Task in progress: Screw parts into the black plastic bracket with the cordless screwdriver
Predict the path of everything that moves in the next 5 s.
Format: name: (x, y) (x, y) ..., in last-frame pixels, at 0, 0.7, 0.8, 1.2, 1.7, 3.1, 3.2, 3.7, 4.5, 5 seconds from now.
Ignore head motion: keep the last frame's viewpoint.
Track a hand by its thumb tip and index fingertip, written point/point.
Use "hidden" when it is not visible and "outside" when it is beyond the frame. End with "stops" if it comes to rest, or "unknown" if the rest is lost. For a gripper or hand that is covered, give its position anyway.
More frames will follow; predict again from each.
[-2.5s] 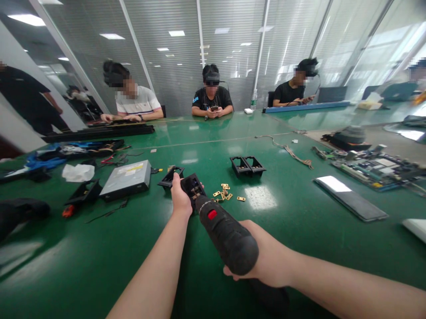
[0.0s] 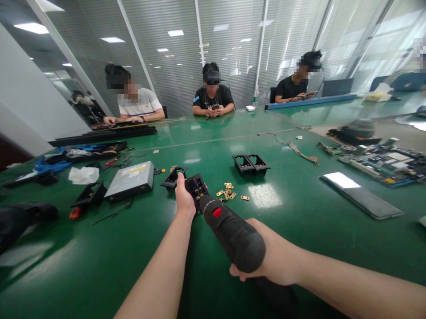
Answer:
right hand: (236, 285)/(232, 257) (236, 286)/(231, 258) (237, 286)/(231, 259) (235, 286)/(230, 259) (229, 285)/(232, 262) (233, 287)/(235, 266) (233, 286)/(236, 265) (236, 287)/(236, 265) (234, 285)/(233, 263) (234, 286)/(233, 262)

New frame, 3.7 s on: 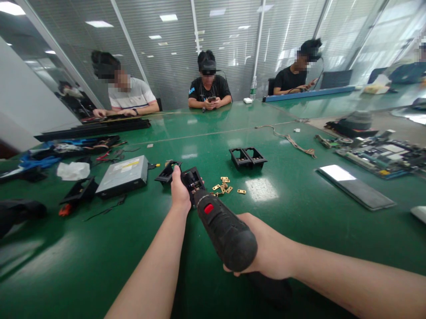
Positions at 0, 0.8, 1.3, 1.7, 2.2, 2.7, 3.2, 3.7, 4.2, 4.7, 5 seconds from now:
right hand: (229, 282)/(230, 261) (228, 280)/(227, 258) (227, 281)/(227, 257) (223, 278)/(223, 252) (224, 279)/(224, 250) (223, 278)/(222, 251) (224, 280)/(221, 250) (231, 281)/(223, 250) (230, 281)/(224, 251) stops

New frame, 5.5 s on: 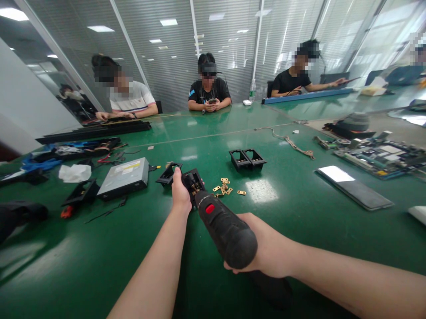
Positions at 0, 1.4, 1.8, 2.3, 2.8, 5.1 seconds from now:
black cordless screwdriver: (225, 230) (226, 230) (225, 231) (225, 232) (225, 231) (242, 216)
right hand: (226, 278)/(226, 251) (224, 281)/(225, 252) (225, 278)/(227, 252) (225, 278)/(226, 252) (226, 279)/(226, 253) (253, 255)/(235, 234)

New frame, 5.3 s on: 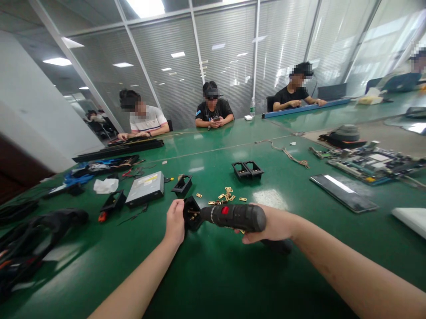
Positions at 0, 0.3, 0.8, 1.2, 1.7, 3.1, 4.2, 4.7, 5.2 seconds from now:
black cordless screwdriver: (238, 219) (240, 215) (243, 239) (253, 233) (250, 247) (253, 237) (251, 233) (249, 238) (246, 256)
black plastic bracket with brass terminals: (192, 214) (190, 215) (186, 218) (184, 217) (184, 219) stops
left hand: (185, 201)/(187, 203) (181, 202)/(186, 201) (177, 205)/(182, 205) (176, 208)/(184, 204) (176, 209)/(182, 207) (174, 208)/(180, 206) (174, 209)/(178, 209) (173, 209)/(179, 207) (174, 209)/(181, 207)
right hand: (249, 246)/(237, 229) (246, 241)/(237, 228) (248, 256)/(242, 246) (255, 256)/(239, 234) (251, 269)/(235, 250) (257, 268)/(240, 247) (260, 269)/(241, 251) (257, 272)/(241, 255) (248, 294)/(240, 273)

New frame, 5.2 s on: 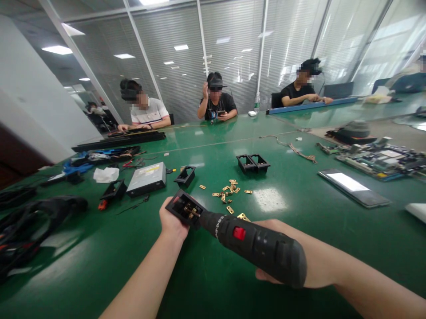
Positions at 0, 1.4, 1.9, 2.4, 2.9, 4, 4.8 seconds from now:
black cordless screwdriver: (256, 245) (260, 239) (260, 241) (257, 253) (252, 268) (244, 230) (239, 237)
right hand: (260, 284)/(250, 261) (271, 311)/(264, 273) (273, 310)/(265, 270) (268, 318)/(261, 278) outside/(249, 277) (254, 267)/(258, 271) (261, 292)/(248, 266)

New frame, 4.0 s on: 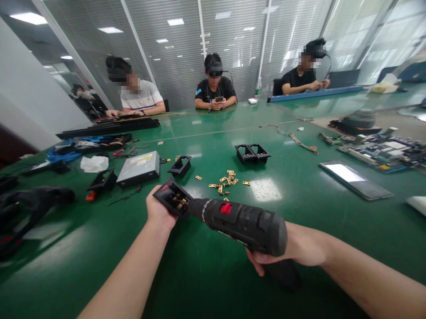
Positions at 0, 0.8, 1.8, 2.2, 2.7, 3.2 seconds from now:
black cordless screwdriver: (242, 225) (236, 232) (241, 233) stops
right hand: (253, 267)/(256, 269) (260, 292)/(246, 264) (261, 290)/(260, 267) (262, 290)/(260, 267) (262, 292)/(258, 267) (263, 291)/(249, 268)

